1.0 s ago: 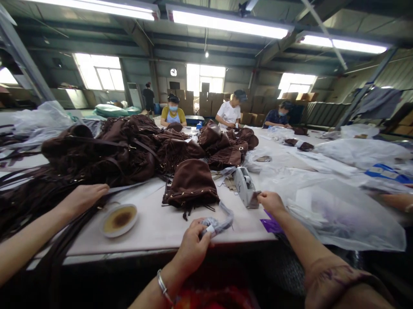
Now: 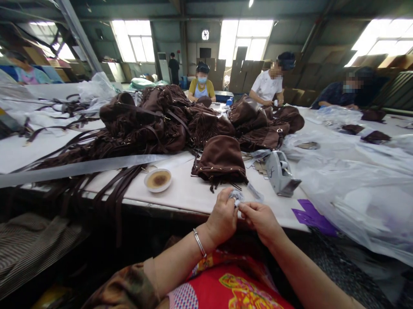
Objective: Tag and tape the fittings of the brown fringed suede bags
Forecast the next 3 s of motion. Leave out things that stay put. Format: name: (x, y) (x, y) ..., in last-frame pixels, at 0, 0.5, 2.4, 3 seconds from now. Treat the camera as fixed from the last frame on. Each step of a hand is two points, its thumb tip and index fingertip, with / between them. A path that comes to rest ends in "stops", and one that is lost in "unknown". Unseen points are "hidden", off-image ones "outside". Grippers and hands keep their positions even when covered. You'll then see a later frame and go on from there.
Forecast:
coiled strap in whitish wrap: (237, 198) (240, 199) (236, 201) (255, 178)
left hand: (237, 208)/(240, 202) (235, 213)/(243, 201) (231, 208)/(234, 210) (209, 183)/(213, 180)
right hand: (238, 203)/(242, 214) (237, 204)/(241, 214) (238, 211)/(237, 216) (253, 184)/(254, 179)

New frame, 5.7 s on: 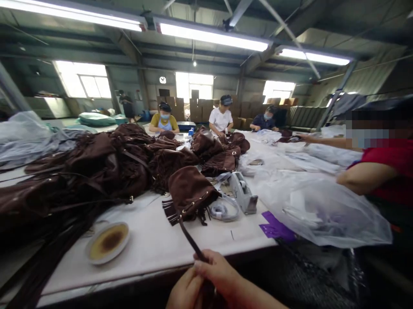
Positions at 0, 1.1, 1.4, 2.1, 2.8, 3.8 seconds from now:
brown strap with metal buckle: (196, 247) (206, 259) (203, 249) (200, 254) (200, 255) hidden
left hand: (202, 293)/(213, 275) (209, 265)/(207, 266) (204, 255)/(197, 253) (203, 262)/(205, 229) (211, 264)/(203, 231) (178, 251)/(177, 238)
right hand: (196, 267)/(194, 264) (210, 259)/(212, 272) (209, 242)/(213, 257) (208, 246)/(201, 253) (206, 247)/(208, 248) (129, 245)/(128, 239)

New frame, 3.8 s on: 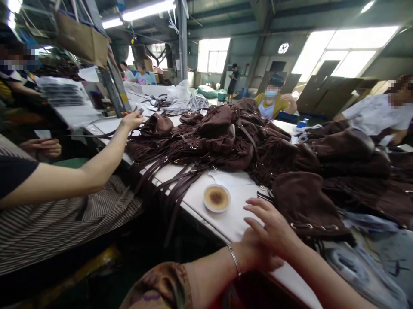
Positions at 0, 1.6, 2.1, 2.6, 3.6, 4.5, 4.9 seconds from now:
right hand: (249, 217)/(244, 209) outside outside outside outside outside outside

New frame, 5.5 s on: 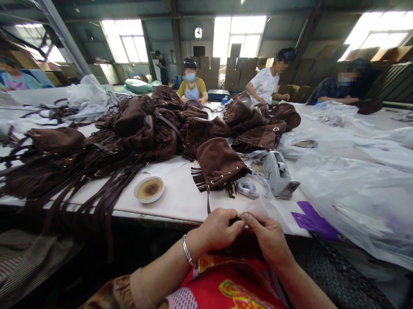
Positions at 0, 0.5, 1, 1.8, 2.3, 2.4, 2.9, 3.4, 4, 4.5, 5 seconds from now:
brown strap with metal buckle: (236, 220) (242, 208) (243, 210) (229, 207) (231, 215) (231, 214) (222, 211) (224, 210) (223, 201) (214, 200) (222, 203)
translucent white wrapping sleeve: (258, 210) (260, 203) (259, 199) (246, 195) (244, 204) (243, 204) (245, 208) (241, 209) (222, 209) (215, 206) (222, 203)
left hand: (243, 223)/(242, 226) (239, 212)/(234, 220) (241, 216)/(240, 221) (231, 211)/(234, 207) (230, 214)/(231, 217) (229, 215)/(231, 216) (207, 196)/(208, 194) (216, 184)/(215, 190) (221, 193)/(219, 197) (211, 202)/(212, 197) (208, 196)/(208, 198)
right hand: (244, 215)/(242, 217) (251, 209)/(250, 214) (245, 208)/(248, 220) (235, 209)/(233, 221) (235, 211)/(236, 215) (234, 212)/(234, 217) (232, 210)/(232, 217) (230, 210)/(231, 216) (221, 197)/(223, 200) (213, 197)/(213, 198) (225, 209)/(226, 209)

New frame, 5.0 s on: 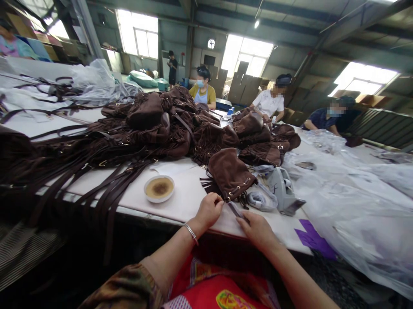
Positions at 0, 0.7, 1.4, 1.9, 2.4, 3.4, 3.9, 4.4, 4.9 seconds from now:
brown strap with metal buckle: (236, 212) (228, 210) (225, 226) (220, 240) (219, 240) (229, 231) (240, 220) (237, 214) (231, 218)
translucent white wrapping sleeve: (236, 212) (228, 210) (226, 233) (222, 247) (220, 247) (229, 231) (241, 221) (237, 214) (231, 218)
left hand: (222, 202)/(223, 205) (231, 195)/(226, 199) (225, 209)/(229, 210) (226, 212)/(227, 211) (225, 214)/(228, 211) (225, 196)/(221, 192) (234, 224)/(233, 228) (235, 230)/(233, 230) (224, 217)/(228, 214)
right hand: (239, 218)/(238, 218) (231, 215)/(228, 207) (232, 209)/(224, 204) (228, 205)/(227, 209) (233, 202)/(232, 207) (239, 241)/(234, 245) (252, 221)/(249, 221) (241, 219)/(240, 221) (240, 219)/(232, 219)

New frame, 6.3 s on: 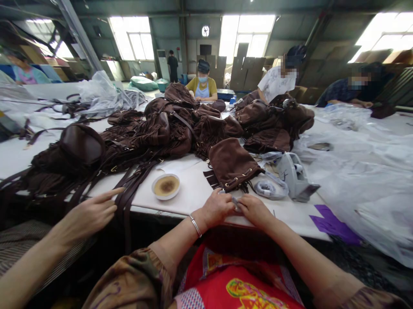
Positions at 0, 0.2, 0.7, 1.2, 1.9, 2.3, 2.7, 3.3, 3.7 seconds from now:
left hand: (233, 210)/(232, 210) (229, 206)/(232, 207) (229, 205)/(227, 207) (222, 205)/(231, 192) (234, 209)/(232, 204) (232, 209)/(233, 204) (234, 211)/(235, 201) (235, 208)/(235, 205) (230, 206)/(231, 207)
right hand: (238, 203)/(237, 209) (236, 203)/(235, 209) (241, 200)/(236, 198) (234, 208)/(236, 213) (237, 207)/(238, 213) (236, 204)/(234, 208) (234, 206)/(233, 210) (240, 209)/(237, 209) (259, 199)/(252, 192)

